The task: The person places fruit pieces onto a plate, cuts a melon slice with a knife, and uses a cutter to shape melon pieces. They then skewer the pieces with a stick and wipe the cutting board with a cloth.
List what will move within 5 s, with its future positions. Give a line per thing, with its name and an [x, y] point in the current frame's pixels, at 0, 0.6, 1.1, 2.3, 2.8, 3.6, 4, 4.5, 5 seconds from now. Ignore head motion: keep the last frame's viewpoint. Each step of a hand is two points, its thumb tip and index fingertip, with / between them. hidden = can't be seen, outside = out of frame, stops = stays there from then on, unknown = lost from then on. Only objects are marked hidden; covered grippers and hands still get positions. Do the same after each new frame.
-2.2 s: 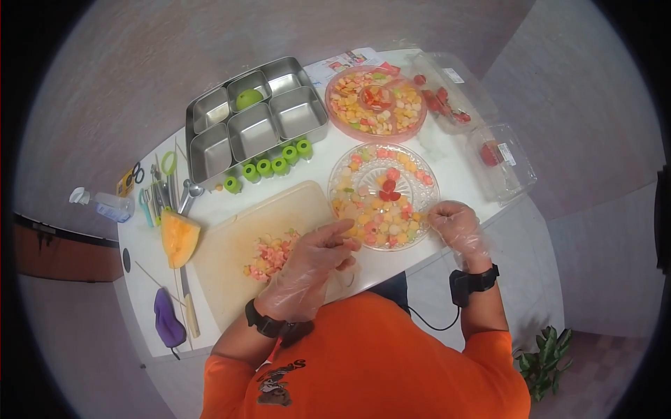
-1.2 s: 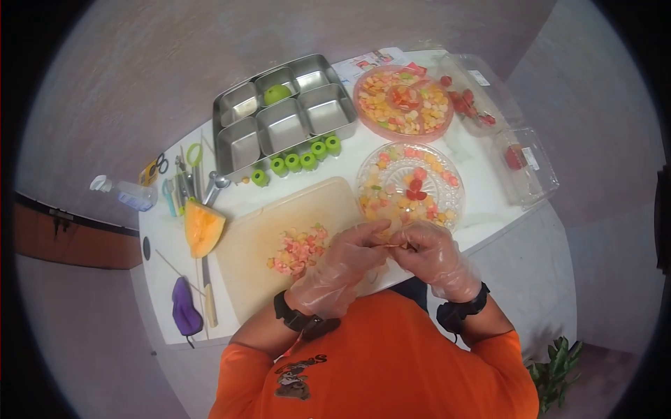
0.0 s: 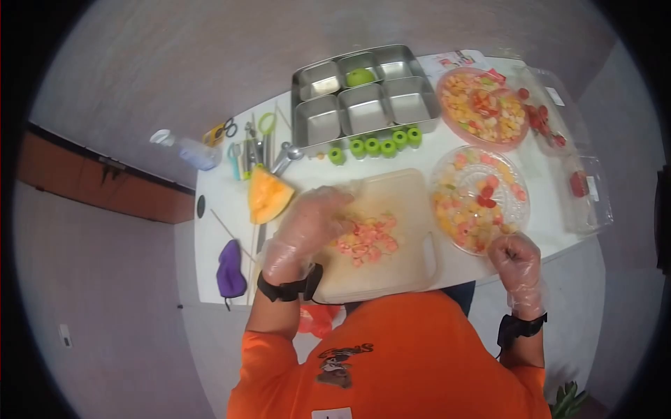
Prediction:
small orange melon piece: hidden hidden [392, 230] [480, 231] [505, 212] hidden hidden hidden hidden
left hand: [344, 223]/[348, 194] [352, 235]/[361, 216] [393, 237]/[398, 224] [426, 255]/[432, 236] [422, 260]/[427, 240] [424, 259]/[429, 242] [350, 214]/[347, 191] [354, 236]/[363, 209] [350, 234]/[356, 219]
right hand: [494, 247]/[497, 250] [462, 263]/[467, 261] [444, 263]/[447, 248] [478, 238]/[478, 232] [511, 212]/[512, 211] [509, 209]/[509, 210] [514, 205]/[513, 205] [499, 227]/[501, 226] [490, 234]/[493, 231]

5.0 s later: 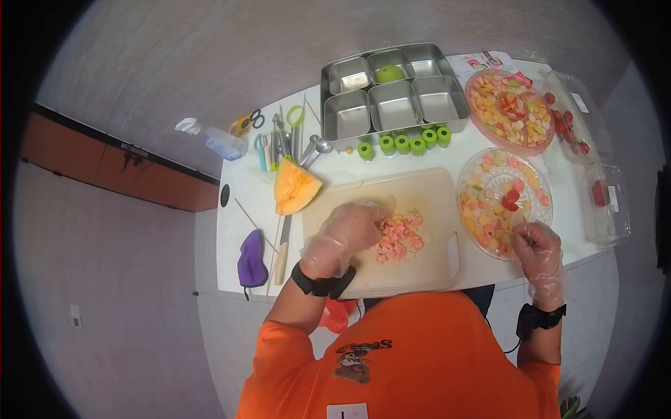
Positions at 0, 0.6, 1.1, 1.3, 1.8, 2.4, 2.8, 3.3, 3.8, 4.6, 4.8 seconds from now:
green fruit piece: hidden [384, 218] [457, 252] [489, 242] [534, 241] [535, 247] [535, 239] stops
thin orange melon piece: hidden hidden [446, 252] [445, 250] [446, 253] [446, 256] [448, 256] [478, 262] [483, 256] hidden hidden
left hand: [377, 230]/[384, 215] [379, 224]/[383, 211] [441, 255]/[445, 247] [443, 253]/[445, 246] [440, 253]/[443, 245] [442, 256]/[445, 250] [443, 257]/[448, 251] [472, 264]/[476, 256] [476, 263]/[481, 252] [452, 252]/[456, 240] [415, 222]/[417, 214]
right hand: [515, 238]/[517, 235] [509, 243]/[511, 238] [457, 263]/[452, 245] [491, 247]/[489, 231] [537, 248]/[538, 240] [541, 245]/[541, 244] [546, 241]/[547, 234] [482, 276]/[487, 267] [486, 267]/[491, 264] [541, 213]/[543, 218] [553, 217]/[554, 223]

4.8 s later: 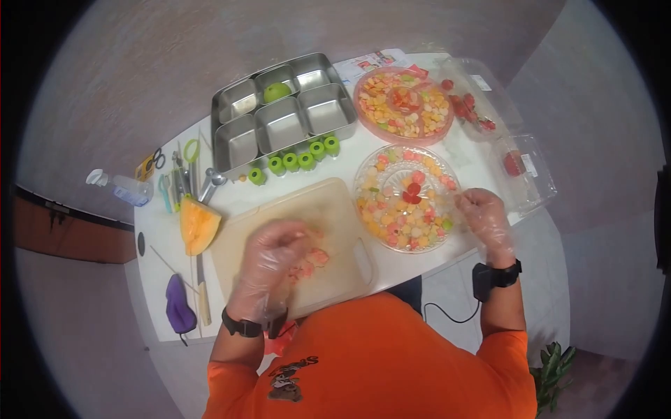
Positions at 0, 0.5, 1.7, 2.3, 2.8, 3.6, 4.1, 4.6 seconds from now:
small orange melon piece: hidden hidden [288, 248] [366, 250] [446, 208] hidden hidden hidden
left hand: [309, 239]/[309, 231] [273, 266]/[272, 236] [288, 254]/[290, 245] [360, 261]/[366, 246] [349, 258]/[350, 241] unknown
right hand: [460, 199]/[464, 205] [414, 238]/[420, 235] [380, 261]/[379, 250] [370, 254]/[364, 241] [451, 210]/[450, 206] [458, 195]/[456, 191] [450, 204]/[445, 198] [446, 201]/[440, 194]

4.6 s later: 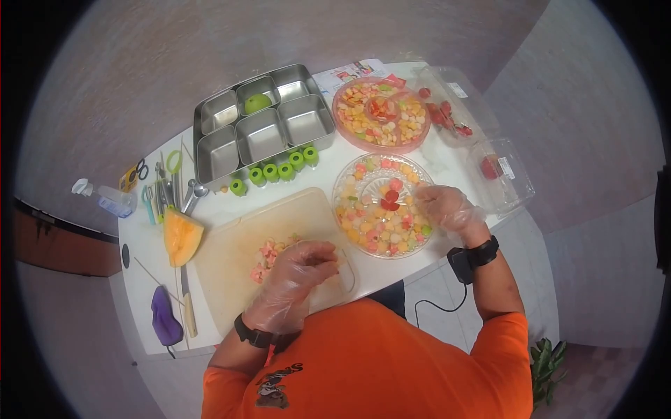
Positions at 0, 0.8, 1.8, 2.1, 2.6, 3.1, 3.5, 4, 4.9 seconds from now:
red fruit piece: hidden [357, 250] [415, 193] [406, 197] [404, 189] hidden hidden hidden hidden
pink fruit piece: hidden hidden hidden hidden hidden hidden hidden [268, 260] [324, 259]
left hand: [333, 267]/[332, 249] [349, 258]/[350, 235] [336, 261]/[332, 232] [330, 261]/[325, 235] [318, 258]/[313, 232] [258, 261]/[258, 230] [265, 263]/[271, 242] [268, 265]/[273, 250] [315, 262]/[310, 236]
right hand: [424, 207]/[418, 200] [390, 243]/[387, 227] [418, 195]/[419, 197] [411, 197]/[412, 196] [407, 195]/[407, 193] [410, 219]/[409, 218] [395, 239]/[395, 235] [389, 243]/[390, 239] [328, 266]/[323, 254]

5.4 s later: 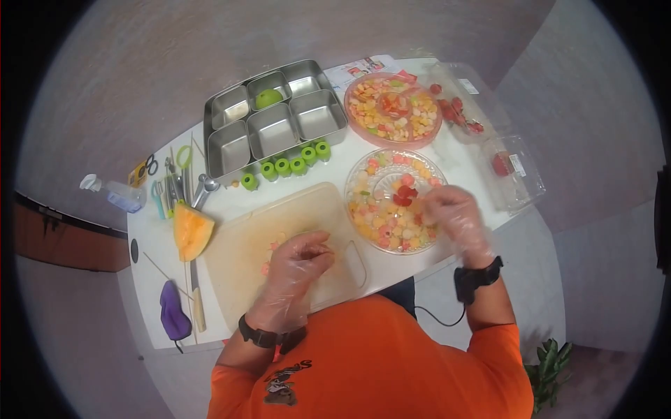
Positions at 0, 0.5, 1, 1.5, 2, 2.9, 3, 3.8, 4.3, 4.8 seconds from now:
pale yellow fruit piece: hidden hidden hidden hidden [326, 257] [430, 210] [429, 210] hidden hidden hidden
left hand: [330, 259]/[326, 235] [324, 261]/[321, 240] [281, 267]/[279, 233] [281, 266]/[280, 258] [324, 258]/[325, 247] [333, 266]/[332, 252] [333, 265]/[333, 253] [283, 269]/[281, 251] [288, 264]/[291, 250] [294, 254]/[295, 240]
right hand: [423, 202]/[423, 202] [441, 196]/[440, 201] [422, 225]/[422, 224] [401, 242]/[403, 239] [351, 270]/[352, 259] [434, 211]/[438, 217] [431, 211]/[437, 216] [425, 230]/[431, 232] [387, 257]/[393, 257] [312, 274]/[307, 251]

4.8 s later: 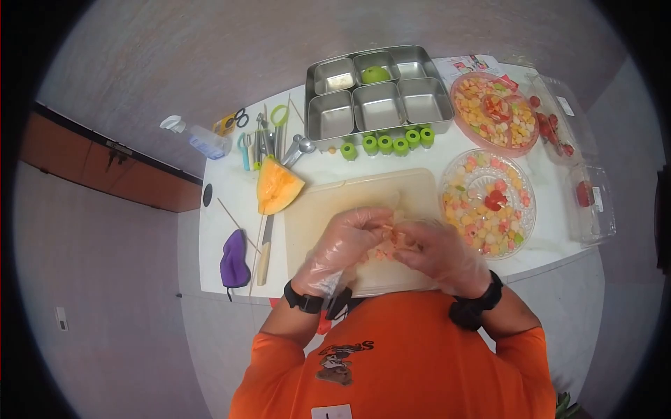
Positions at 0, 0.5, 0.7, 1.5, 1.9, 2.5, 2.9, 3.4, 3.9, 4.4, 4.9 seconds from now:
pink fruit piece: hidden hidden hidden hidden hidden hidden [389, 222] [428, 235] [446, 236] [534, 225] hidden
left hand: [384, 230]/[387, 217] [417, 235]/[418, 213] [422, 244]/[422, 219] [408, 243]/[411, 223] [378, 243]/[388, 223] [391, 242]/[401, 219] [388, 233]/[394, 207] [424, 240]/[424, 214] [420, 239]/[421, 216] [419, 239]/[422, 219] [421, 242]/[424, 220]
right hand: [398, 255]/[399, 231] [423, 241]/[426, 238] [468, 236]/[468, 227] [528, 228]/[530, 222] [505, 241]/[507, 230] [488, 248]/[492, 238] [475, 251]/[477, 241] [436, 250]/[437, 237] [447, 240]/[446, 242] [537, 225]/[536, 232] [538, 229]/[535, 234]

